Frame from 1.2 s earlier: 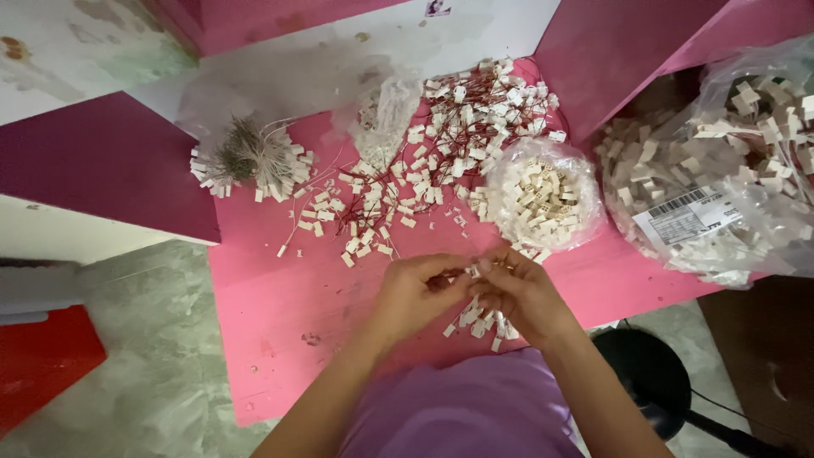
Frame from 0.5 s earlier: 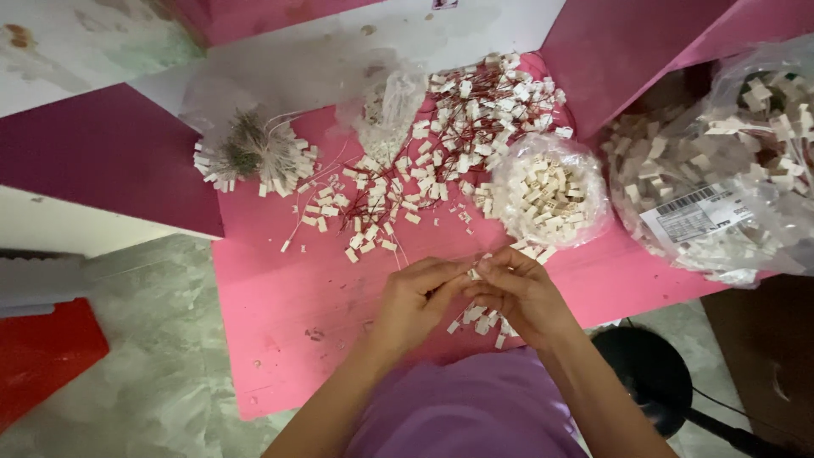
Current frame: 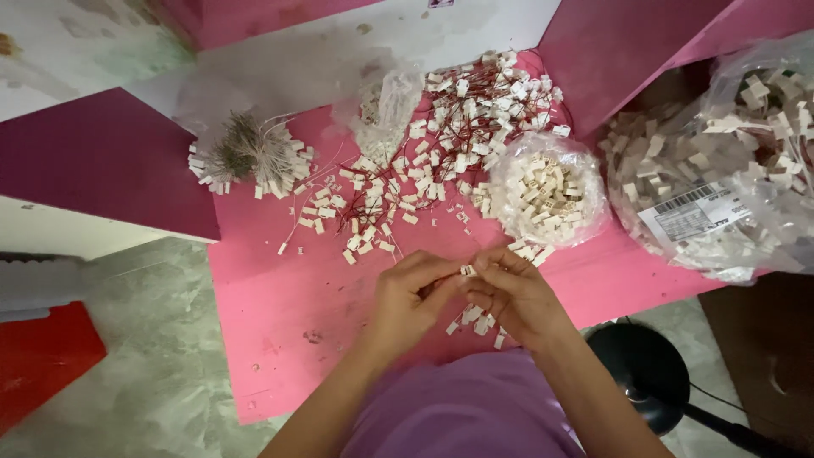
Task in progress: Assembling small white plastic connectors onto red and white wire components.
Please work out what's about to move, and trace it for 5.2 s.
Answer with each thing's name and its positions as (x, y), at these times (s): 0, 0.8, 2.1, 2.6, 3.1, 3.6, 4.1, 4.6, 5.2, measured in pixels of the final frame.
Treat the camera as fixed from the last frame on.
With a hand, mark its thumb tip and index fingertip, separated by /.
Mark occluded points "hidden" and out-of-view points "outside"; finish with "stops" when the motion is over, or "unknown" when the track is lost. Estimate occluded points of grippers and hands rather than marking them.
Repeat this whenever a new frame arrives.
thin wire lead with white connector: (466, 271) (464, 296) hidden hidden hidden hidden hidden hidden hidden
white wire lead with white connector: (396, 246) (401, 257) (459, 267) (434, 280) (440, 284) (458, 295) (471, 297) (478, 281) (480, 279)
left hand: (458, 278)/(460, 260) (390, 252)/(390, 242) (467, 267)/(469, 257) (446, 249)/(452, 251) (450, 259)/(461, 260) (462, 287)/(471, 283) (472, 286)/(482, 289) (465, 293)/(468, 306) (467, 296)/(467, 310)
right hand: (486, 261)/(479, 261) (493, 269)/(484, 271) (481, 254)/(469, 252) (519, 267)/(503, 246) (516, 257)/(501, 251) (506, 259)/(497, 264) (499, 261)/(491, 263) (505, 255)/(491, 258) (499, 259)/(488, 257)

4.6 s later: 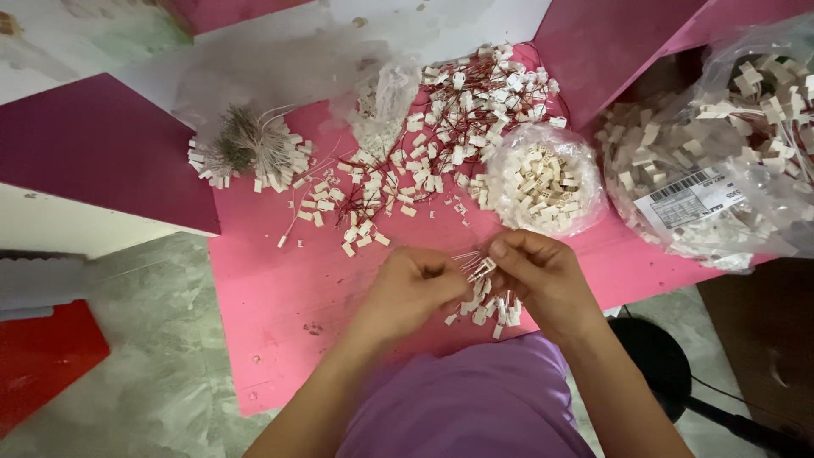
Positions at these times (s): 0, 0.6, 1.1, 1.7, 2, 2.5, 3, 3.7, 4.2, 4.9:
white wire lead with white connector: (474, 274) (476, 271) (467, 270) (465, 268) (470, 270) (456, 302) (437, 295) hidden hidden hidden
thin wire lead with white connector: hidden hidden hidden hidden hidden hidden (469, 243) (472, 254) (470, 260) (484, 257)
left hand: (461, 286)/(465, 299) (464, 289)/(464, 303) (461, 280)/(463, 294) (466, 280)/(459, 289) (466, 279)/(465, 294) (425, 219)/(425, 218) (466, 239)/(468, 232) (470, 262)/(474, 243) (467, 269)/(471, 246) (480, 267)/(483, 256)
right hand: (501, 248)/(487, 251) (495, 251)/(484, 250) (479, 261)/(467, 258) (475, 266)/(465, 264) (481, 261)/(467, 270) (495, 266)/(488, 275) (481, 248)/(473, 259) (490, 238)/(491, 242) (490, 245)/(491, 253) (493, 248)/(491, 256)

